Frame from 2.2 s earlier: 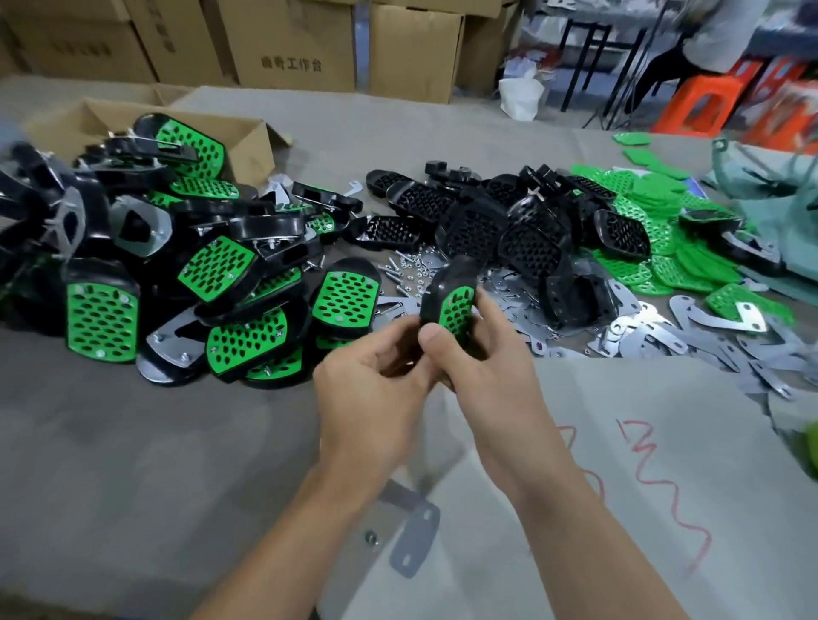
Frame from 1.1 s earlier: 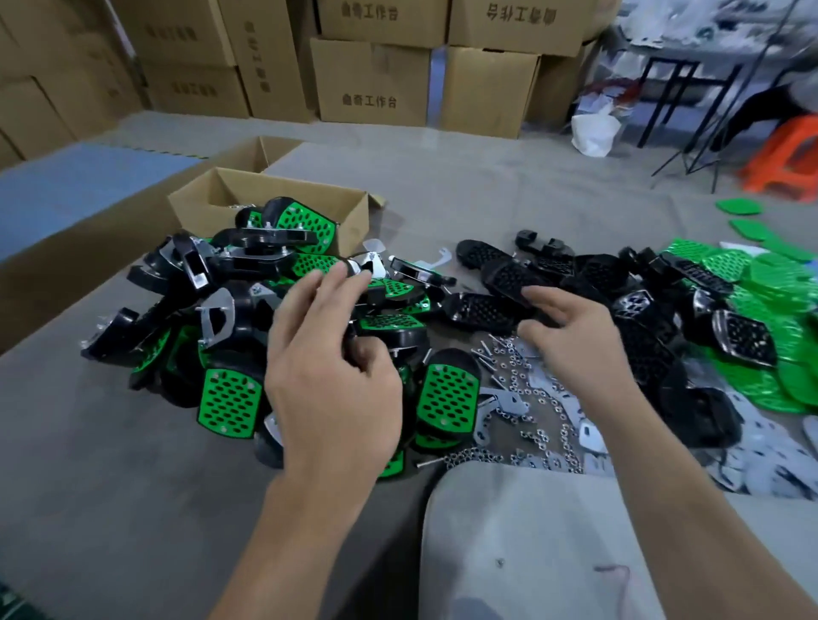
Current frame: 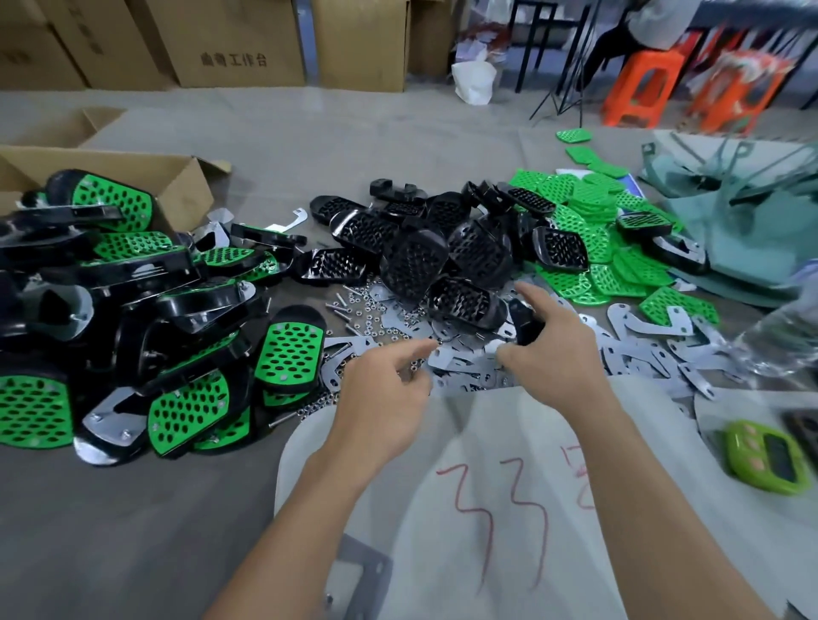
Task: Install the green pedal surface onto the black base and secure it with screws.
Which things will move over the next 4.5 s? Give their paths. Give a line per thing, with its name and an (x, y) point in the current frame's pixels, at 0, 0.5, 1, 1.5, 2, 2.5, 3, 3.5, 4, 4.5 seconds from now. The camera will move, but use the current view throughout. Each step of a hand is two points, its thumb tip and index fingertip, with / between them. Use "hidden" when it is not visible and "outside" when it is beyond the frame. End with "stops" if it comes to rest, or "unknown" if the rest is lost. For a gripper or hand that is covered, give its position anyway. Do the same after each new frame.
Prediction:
black pedal base: (523, 322) (464, 382) (521, 387) (501, 355) (502, 356) (466, 383) (459, 385) (472, 380) (478, 385) (472, 389)
green perforated pedal plate: hidden hidden hidden (572, 287) (574, 315) (504, 365) (498, 407) (485, 386) (486, 384) (479, 388)
left hand: (422, 371)/(437, 342) (443, 376)/(453, 346) (487, 369)/(487, 362) (476, 386)/(484, 339) (478, 384)/(485, 340) (451, 407)/(458, 355) (446, 403)/(460, 351) (461, 399)/(472, 346) (464, 397)/(464, 346) (458, 397)/(456, 349)
right hand: (502, 349)/(513, 283) (448, 424)/(484, 326) (555, 368)/(517, 397) (599, 297)/(593, 257) (592, 318)/(566, 301) (522, 361)/(520, 343) (490, 379)/(486, 359) (471, 370)/(475, 339) (502, 375)/(479, 363) (495, 377)/(477, 368)

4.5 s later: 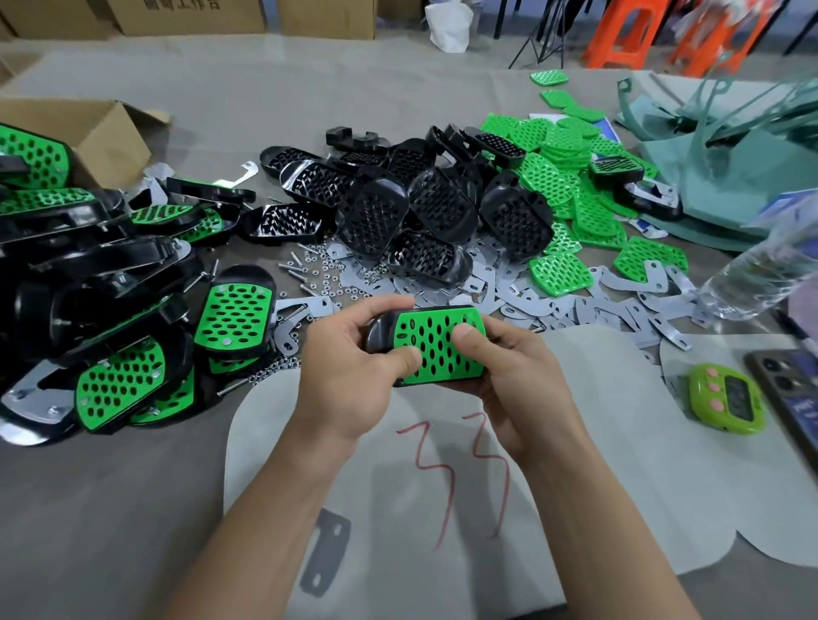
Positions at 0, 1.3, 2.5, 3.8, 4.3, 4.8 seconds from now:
black pedal base: (426, 344) (404, 369) (392, 365) (397, 380) (416, 366) (426, 360)
green perforated pedal plate: (438, 344) (405, 357) (383, 357) (390, 370) (413, 354) (493, 307)
left hand: (416, 354)/(413, 303) (398, 301)/(406, 329) (385, 316)/(387, 331) (384, 363)/(393, 340) (410, 351)/(418, 323) (413, 334)/(412, 315)
right hand: (454, 331)/(436, 323) (427, 342)/(415, 312) (410, 322)/(390, 306) (412, 335)/(392, 323) (420, 348)/(432, 309) (506, 315)/(524, 301)

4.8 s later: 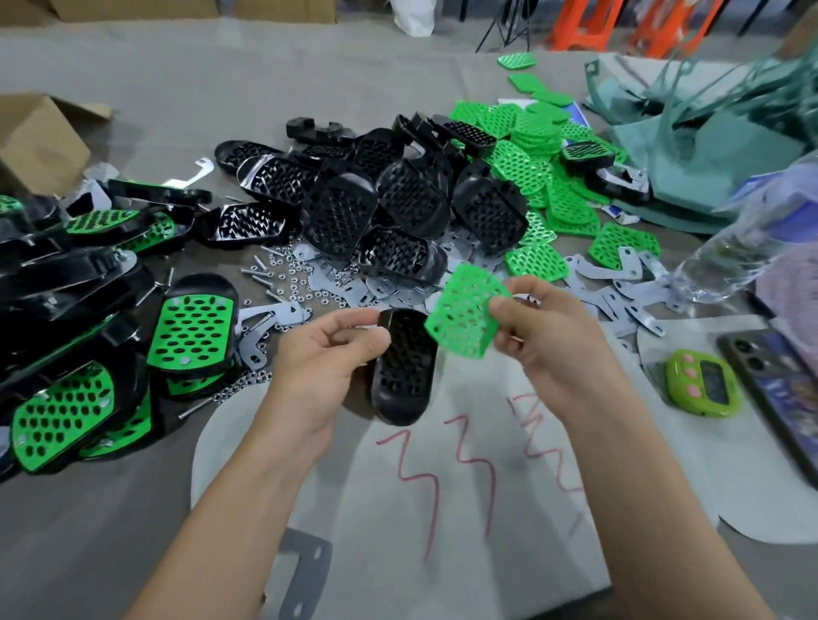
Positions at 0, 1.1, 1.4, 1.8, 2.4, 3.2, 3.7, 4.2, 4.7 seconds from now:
black pedal base: (403, 366) (398, 364) (386, 369) (367, 365) (372, 361) (375, 358) (379, 358) (380, 355) (386, 342)
green perforated pedal plate: (468, 311) (423, 407) stops
green perforated pedal plate: (536, 262) (491, 274) (428, 322) (401, 356) (394, 368) (379, 352) (384, 348) (381, 341) (388, 325)
left hand: (388, 339)/(385, 320) (374, 352)/(382, 313) (354, 369)/(363, 315) (340, 374)/(349, 310) (338, 418)/(367, 319) (354, 392)/(369, 313) (354, 385)/(372, 313) (371, 390)/(379, 324) (366, 386)/(382, 292)
right hand: (483, 313)/(500, 299) (507, 267)/(506, 236) (445, 320)/(449, 305) (415, 372)/(409, 331) (390, 365)/(379, 318) (376, 354)/(353, 300) (376, 352)/(362, 295) (377, 338)/(389, 298) (387, 313)/(392, 283)

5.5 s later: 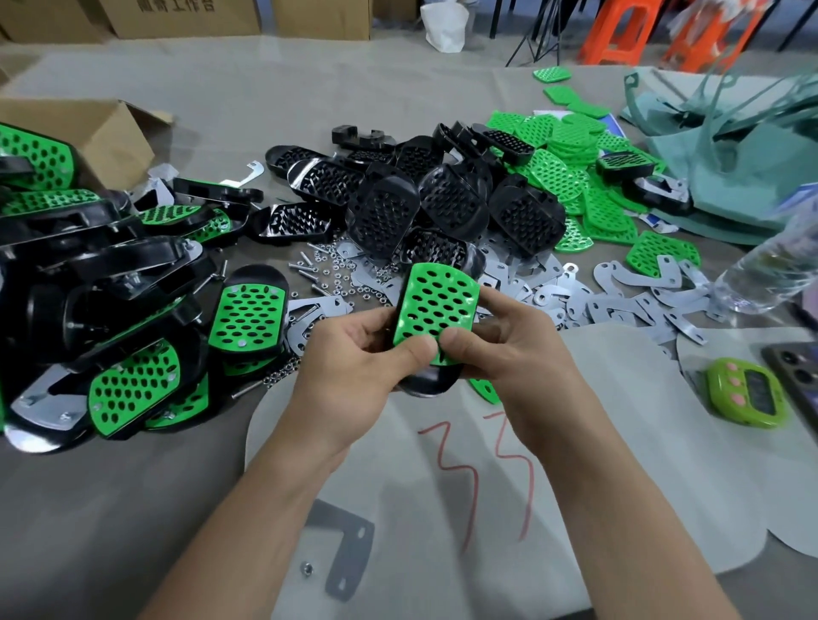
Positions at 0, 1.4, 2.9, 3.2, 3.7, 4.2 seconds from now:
black pedal base: (433, 329) (432, 332) (416, 367) (416, 358) (413, 366) (421, 377)
green perforated pedal plate: (436, 313) (433, 316) (416, 356) (417, 353) (413, 361) (420, 364)
left hand: (427, 349)/(434, 325) (412, 353)/(429, 329) (421, 310)/(424, 317) (420, 331)/(433, 309) (400, 322)/(422, 312) (401, 324)/(431, 328)
right hand: (439, 338)/(439, 290) (436, 343)/(451, 282) (430, 316)/(416, 331) (438, 321)/(422, 317) (423, 324)/(411, 326) (425, 307)/(421, 337)

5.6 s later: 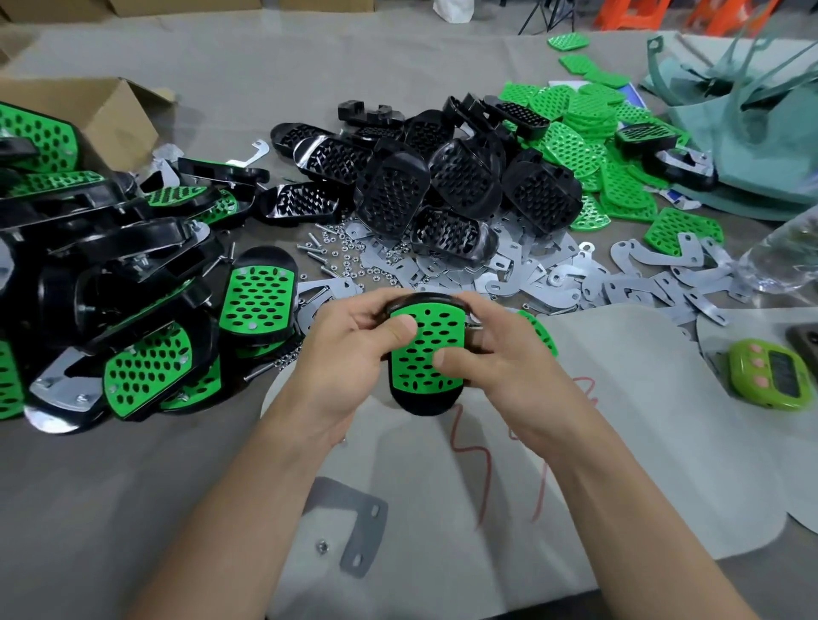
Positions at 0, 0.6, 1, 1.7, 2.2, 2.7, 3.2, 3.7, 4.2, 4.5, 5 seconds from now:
black pedal base: (427, 353) (427, 338) (415, 289) (406, 289) (421, 322) (424, 347) (434, 346) (437, 354) (448, 345) stops
green perforated pedal plate: (427, 348) (418, 351) (415, 295) (404, 293) (412, 318) (418, 345) (425, 342) (426, 350) (438, 339) stops
left hand: (415, 322)/(433, 297) (431, 347)/(431, 317) (414, 273)/(430, 256) (414, 196)/(386, 255) (380, 220)/(373, 306) (399, 263)/(400, 315) (403, 241)/(368, 310) (407, 279)/(412, 312) (428, 307)/(443, 321) (417, 308)/(437, 322) (412, 316)/(443, 319)
right hand: (431, 360)/(424, 318) (434, 350)/(431, 313) (425, 300)/(419, 260) (407, 290)/(389, 247) (419, 321)/(418, 327) (410, 380)/(411, 343) (422, 376)/(415, 341) (425, 388)/(412, 342) (444, 382)/(430, 334) (437, 390)/(424, 338) (444, 322)/(448, 316)

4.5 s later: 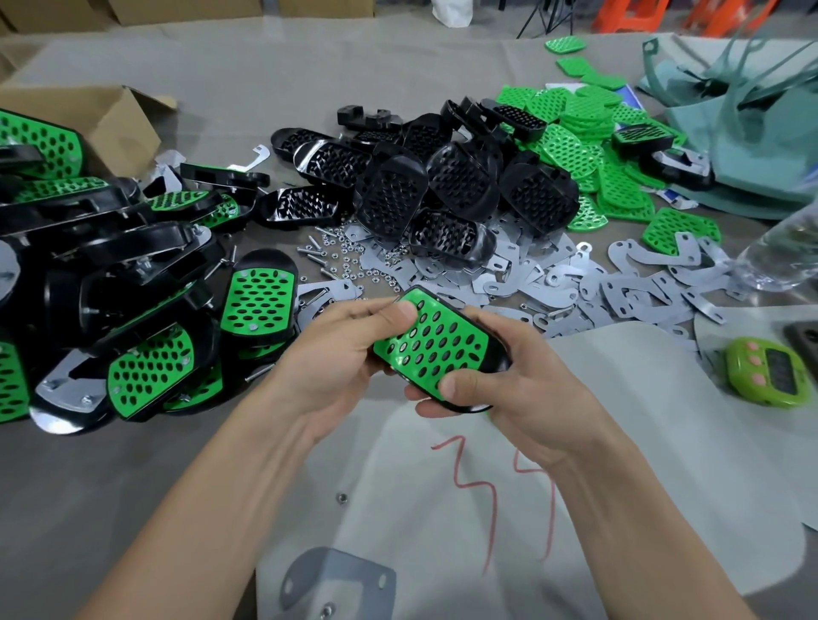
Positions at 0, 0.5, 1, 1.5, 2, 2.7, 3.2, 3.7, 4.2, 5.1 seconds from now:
black pedal base: (441, 348) (442, 347) (445, 348) (432, 359) (426, 360) (434, 351) (420, 368) (416, 369) (411, 359) (412, 342)
green perforated pedal plate: (431, 344) (432, 343) (434, 345) (421, 356) (412, 357) (424, 346) (413, 361) (415, 370) (403, 354) (401, 337)
left hand: (413, 308)/(434, 322) (409, 316)/(439, 319) (410, 320)/(428, 328) (380, 265)/(383, 340) (392, 286)/(397, 327) (392, 330)/(411, 323) (401, 332)/(417, 316) (404, 340)/(423, 317) (374, 329)/(390, 312) (372, 316)/(396, 317)
right hand: (434, 389)/(421, 338) (440, 321)/(445, 316) (454, 363)/(453, 325) (435, 374)/(433, 327) (425, 386)/(419, 330) (437, 373)/(443, 326) (426, 339)/(413, 345) (413, 332)/(412, 350) (416, 383)/(410, 348) (413, 367)/(410, 346)

